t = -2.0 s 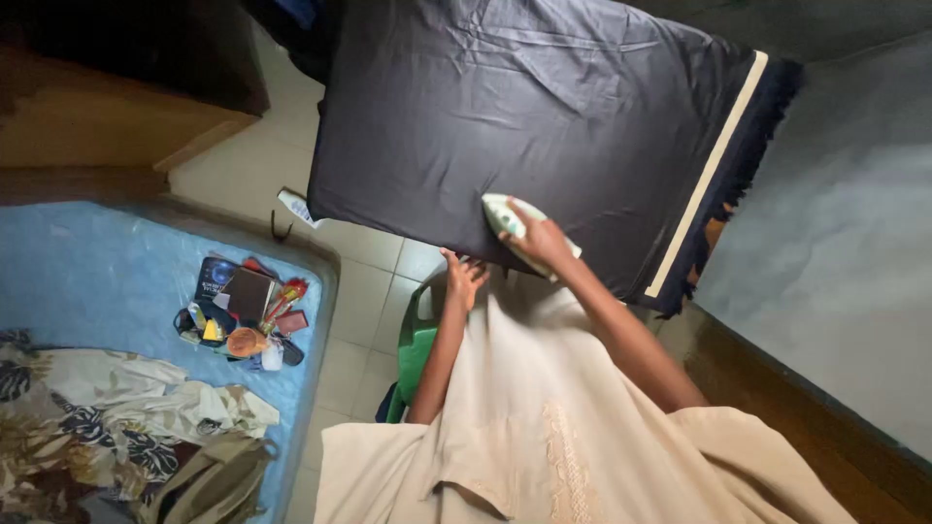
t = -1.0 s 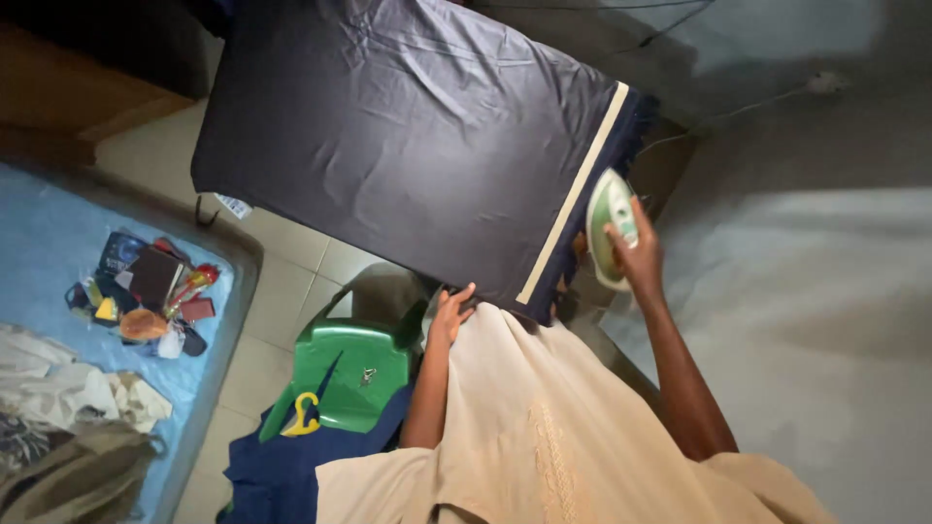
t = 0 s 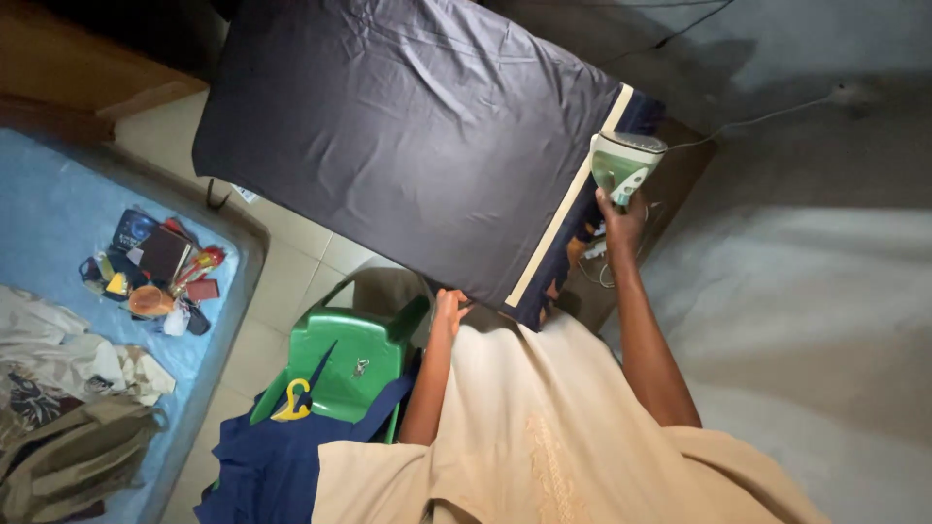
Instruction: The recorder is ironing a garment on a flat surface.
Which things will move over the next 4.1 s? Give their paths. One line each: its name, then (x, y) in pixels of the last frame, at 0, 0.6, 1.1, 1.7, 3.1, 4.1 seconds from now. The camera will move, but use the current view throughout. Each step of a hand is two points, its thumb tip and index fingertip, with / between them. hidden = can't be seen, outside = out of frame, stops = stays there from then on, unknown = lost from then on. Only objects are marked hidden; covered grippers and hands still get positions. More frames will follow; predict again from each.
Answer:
green and white iron: (623, 164) (593, 148) stops
dark grey satin fabric: (405, 148) (405, 148) (405, 148) (408, 123) (397, 159) (411, 137)
left hand: (464, 293)/(458, 286) (421, 270)/(402, 260) (306, 197)/(326, 196) (239, 178)/(255, 180) (195, 209)/(196, 193) (282, 186)/(289, 188)
right hand: (601, 190)/(617, 178) (528, 260)/(540, 251) (502, 303)/(511, 306) (481, 288)/(494, 289) (480, 341)/(493, 334) (539, 270)/(547, 264)

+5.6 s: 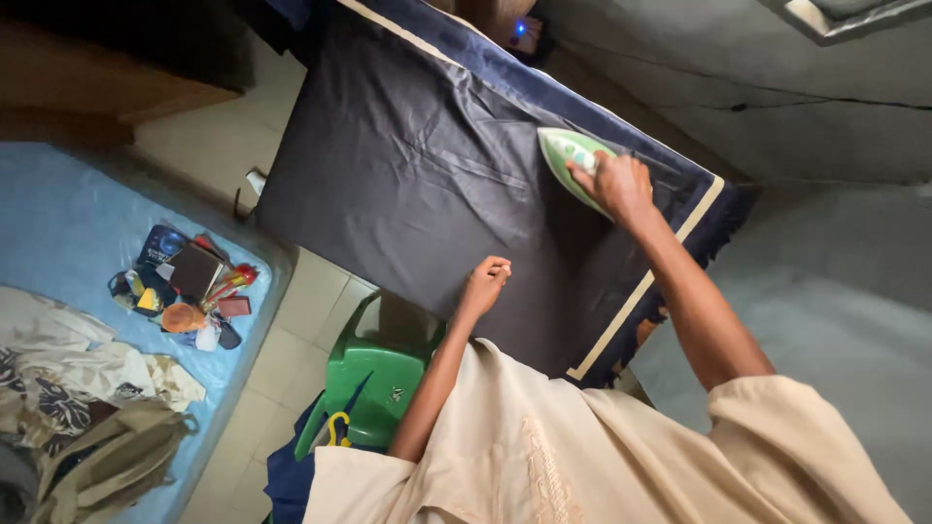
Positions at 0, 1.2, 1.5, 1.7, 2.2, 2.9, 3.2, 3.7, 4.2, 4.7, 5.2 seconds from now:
green and white iron: (582, 167) (530, 119) (497, 86) (509, 87) (641, 174) (624, 208) (635, 202) (660, 150) (624, 177) (566, 236) (634, 171)
dark grey satin fabric: (473, 204) (473, 204) (473, 204) (473, 204) (444, 175) (425, 166) (431, 161) (437, 154) (454, 162) (442, 165) (432, 167)
white iron power cord: hidden hidden hidden hidden hidden hidden hidden hidden (653, 263) (612, 319) (627, 279)
left hand: (507, 268)/(507, 263) (467, 200)/(468, 200) (435, 116)/(434, 110) (435, 62)/(434, 55) (528, 70)/(529, 62) (676, 135)/(672, 117) (687, 126)/(687, 120) (643, 81)/(649, 74) (598, 92)/(591, 86) (643, 134)/(637, 127) (614, 110)/(617, 108)
right hand: (568, 167)/(600, 168) (513, 120)/(548, 127) (478, 85)/(512, 92) (492, 86)/(527, 94) (634, 170)/(650, 190) (619, 203)/(613, 224) (629, 196)/(618, 220) (659, 141)/(646, 168) (619, 172)/(611, 195) (558, 233)/(549, 255) (634, 161)/(622, 185)

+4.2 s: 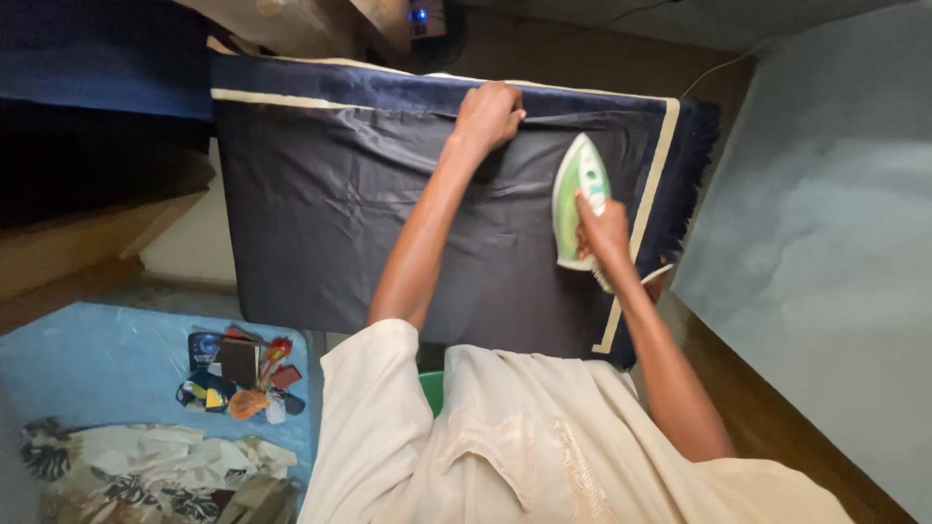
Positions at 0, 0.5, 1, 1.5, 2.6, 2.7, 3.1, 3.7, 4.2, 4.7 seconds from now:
green and white iron: (582, 201) (546, 282) (589, 190) (539, 173) (525, 137) (573, 141) (505, 137) (438, 132) (469, 132) (491, 138)
dark grey satin fabric: (425, 226) (416, 234) (405, 245) (402, 246) (385, 239) (382, 238) (385, 238) (390, 247) (390, 247) (398, 239)
white iron power cord: (651, 277) (630, 351) (627, 308) (625, 264) hidden hidden hidden hidden hidden hidden
left hand: (522, 117)/(512, 115) (590, 135)/(581, 130) (549, 125)/(550, 121) (495, 132)/(487, 130) (331, 129)/(323, 126) (325, 126)/(316, 123) (326, 117)/(320, 121) (233, 260)/(231, 257) (316, 340)/(307, 348) (310, 337)/(327, 333)
right hand: (576, 194)/(578, 219) (539, 281)/(542, 302) (585, 179)/(585, 207) (520, 164)/(525, 193) (484, 156)/(518, 153) (523, 163)/(556, 161) (458, 163)/(487, 155) (385, 162)/(414, 150) (419, 170)/(451, 156) (440, 172)/(474, 158)

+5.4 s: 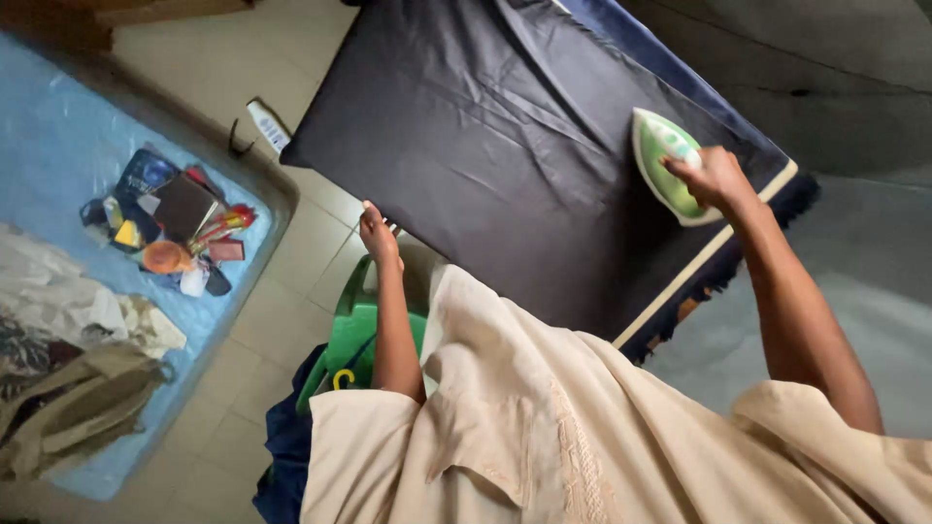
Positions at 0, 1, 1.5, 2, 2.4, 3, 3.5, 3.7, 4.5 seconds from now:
green and white iron: (673, 166) (584, 171) (588, 142) (608, 148) stops
dark grey satin fabric: (517, 160) (542, 178) (531, 182) (520, 166) stops
white iron power cord: hidden hidden (701, 241) (724, 268) (711, 270) (706, 305) (679, 355) (674, 367) (757, 424)
left hand: (369, 203)/(378, 207) (386, 205)/(402, 204) (386, 230)/(383, 234) (594, 296)/(583, 288) (753, 320)/(776, 301) (733, 347)/(732, 347) (734, 407)/(740, 411) (731, 419)/(732, 416) (723, 387)/(733, 387)
right hand: (662, 165)/(685, 184) (571, 174)/(594, 179) (591, 147)/(624, 127) (676, 333)/(684, 328) (698, 365)/(695, 361) (695, 375)/(689, 369) (686, 394)/(692, 380) (681, 411)/(679, 397) (769, 453)/(763, 432)

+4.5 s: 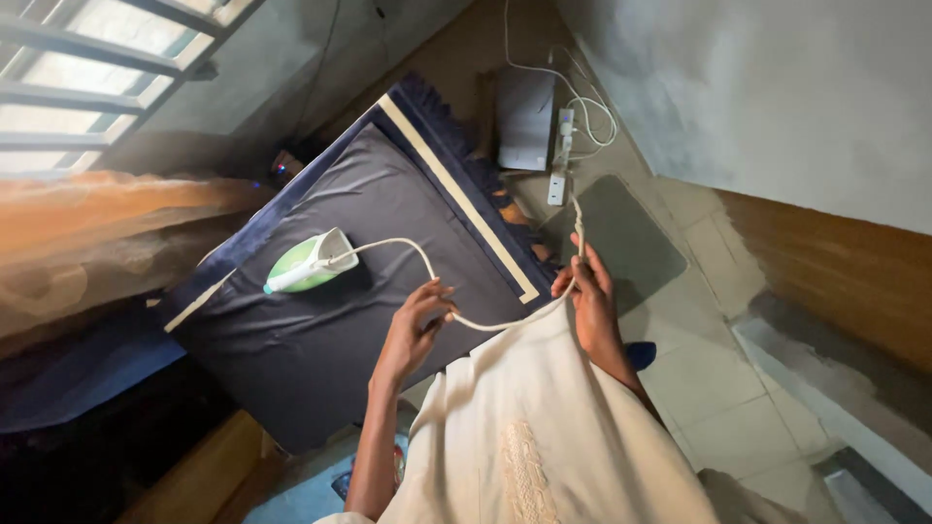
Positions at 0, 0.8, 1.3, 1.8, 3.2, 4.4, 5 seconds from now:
green and white iron: (312, 262) (312, 262) (273, 270) (276, 286) (303, 259) (325, 275) (386, 321)
white iron power cord: (473, 325) (412, 338) (367, 382) (366, 424) (364, 409) (327, 336) (410, 372)
left hand: (451, 320)/(455, 310) (400, 338)/(395, 308) (370, 401)/(372, 397) (330, 473)/(345, 444) (330, 469)/(340, 452) (230, 494)/(218, 488) (273, 515)/(281, 490)
right hand: (576, 258)/(573, 236) (471, 286)/(474, 265) (247, 325)/(222, 304) (208, 370)/(195, 348) (231, 344)/(214, 316) (240, 344)/(234, 317) (304, 375)/(314, 350)

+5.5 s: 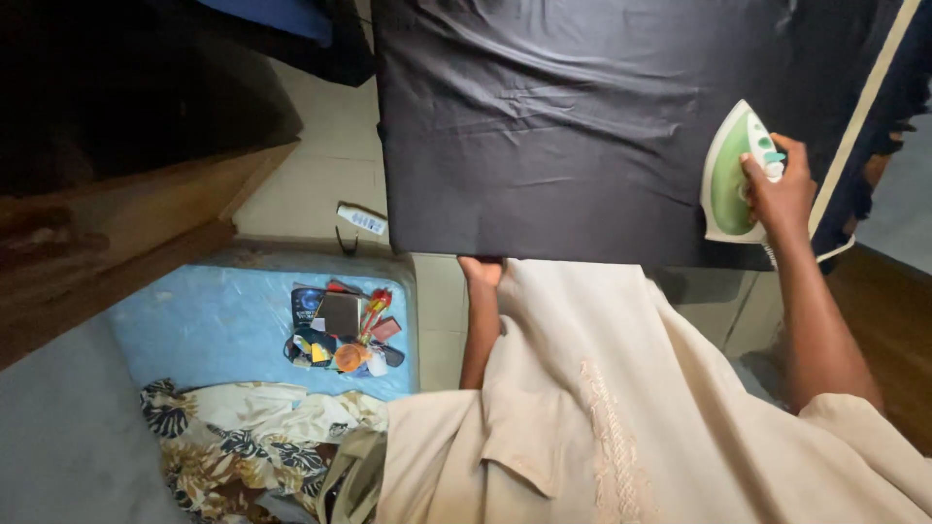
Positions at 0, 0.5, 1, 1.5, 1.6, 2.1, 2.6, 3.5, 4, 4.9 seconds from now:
green and white iron: (740, 175) (740, 168) (723, 159) (629, 98) (605, 113) (670, 80) (686, 100) (578, 37) (536, 108) (468, 124)
dark grey satin fabric: (604, 124) (594, 134) (614, 81) (614, 81) (614, 81) (607, 58) (606, 70) (615, 75) (598, 91) (567, 121)
white iron power cord: (833, 253) (831, 247) (829, 242) (781, 175) (766, 183) (773, 159) (786, 158) (747, 117) (711, 148) (657, 169)
left hand: (430, 258)/(437, 249) (444, 268)/(444, 259) (424, 250)/(427, 250) (419, 123)/(412, 113) (445, 104)/(444, 91) outside outside outside unknown
right hand: (742, 160)/(766, 141) (740, 155)/(766, 130) (724, 144)/(745, 121) (627, 82)/(653, 60) (599, 100)/(627, 77) (668, 61)/(692, 43) (695, 82)/(711, 76) (572, 23)/(600, 1) (526, 96)/(550, 73) (453, 126)/(456, 87)

